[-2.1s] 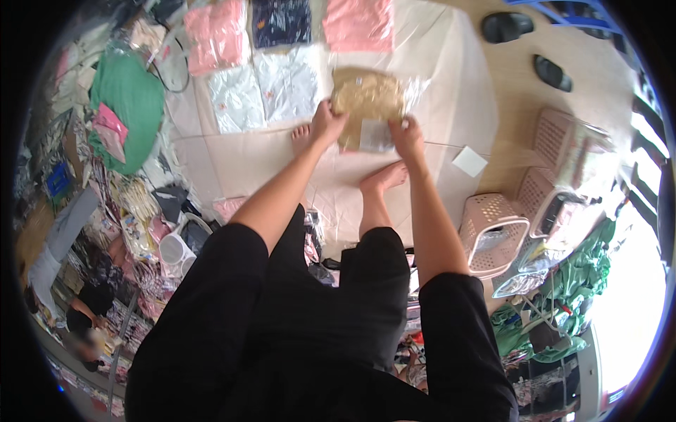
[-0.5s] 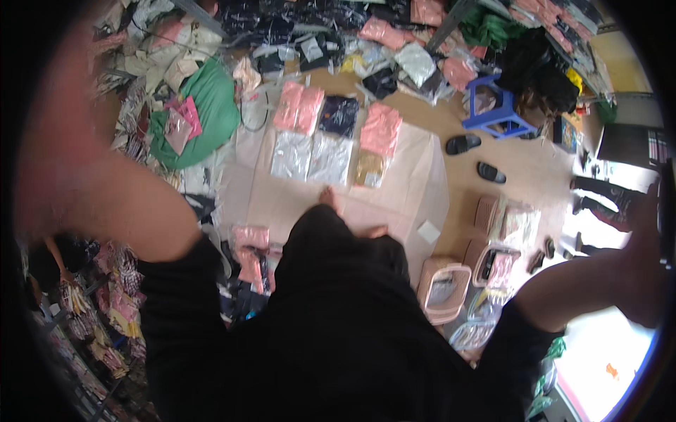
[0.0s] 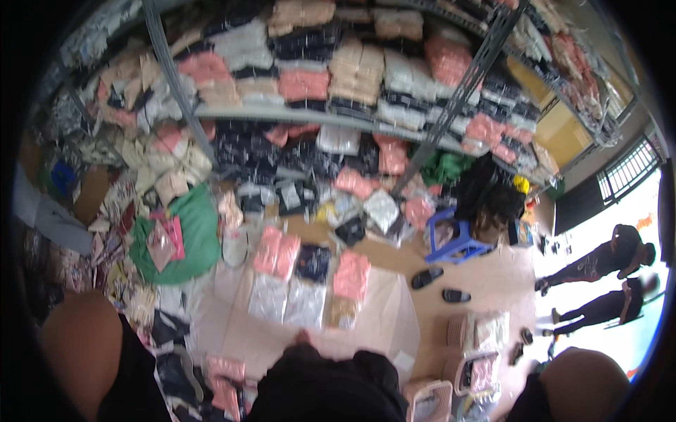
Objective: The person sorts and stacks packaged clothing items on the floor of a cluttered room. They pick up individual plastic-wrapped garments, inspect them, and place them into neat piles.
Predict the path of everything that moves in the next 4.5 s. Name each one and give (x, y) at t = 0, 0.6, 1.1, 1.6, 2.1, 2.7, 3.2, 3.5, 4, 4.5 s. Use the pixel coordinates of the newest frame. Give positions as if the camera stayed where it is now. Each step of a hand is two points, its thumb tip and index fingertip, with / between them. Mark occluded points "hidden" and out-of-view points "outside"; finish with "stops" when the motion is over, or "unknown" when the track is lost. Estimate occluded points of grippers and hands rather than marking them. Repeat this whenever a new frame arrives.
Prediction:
tied bundle of bagged pink garments: (392, 153) (392, 153) (392, 153) (386, 164) (381, 158) (347, 182) (347, 214) (336, 207) (348, 238) (336, 265)
left hand: (120, 301)/(131, 270) (270, 217)/(280, 213) (392, 230)/(392, 231) (398, 238)/(400, 239) (400, 245)/(402, 247) (345, 258)/(354, 258) (339, 256)/(345, 258) (336, 249)/(336, 246) (344, 262)/(350, 259) (327, 283)/(335, 283)
right hand: (360, 421)/(355, 371) (526, 245)/(510, 231) (394, 178)/(396, 173) (393, 158)/(404, 158) (386, 145)/(385, 141) (358, 190)/(363, 190) (363, 244)/(365, 238) (374, 218)/(374, 198) (392, 237)/(387, 235) (373, 266)/(365, 258)

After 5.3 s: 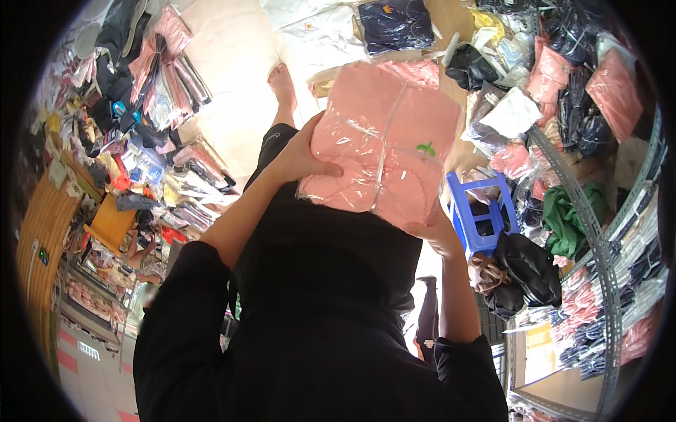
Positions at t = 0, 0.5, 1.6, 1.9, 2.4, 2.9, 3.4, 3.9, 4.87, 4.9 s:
tied bundle of bagged pink garments: (382, 145) (374, 143) (378, 122) (385, 136) (393, 81) outside outside outside hidden hidden
left hand: (340, 174)/(328, 114) (295, 141)/(284, 95) (290, 72)/(308, 70) (333, 119)/(333, 85) (339, 45)/(348, 48) outside/(374, 4) (333, 22)/(330, 27) (349, 73)/(343, 75) unknown
right hand: (408, 222)/(418, 176) (401, 197)/(413, 162) (404, 173)/(431, 153) (440, 151)/(442, 139) (430, 79)/(452, 60) outside outside (592, 86)/(593, 94) unknown

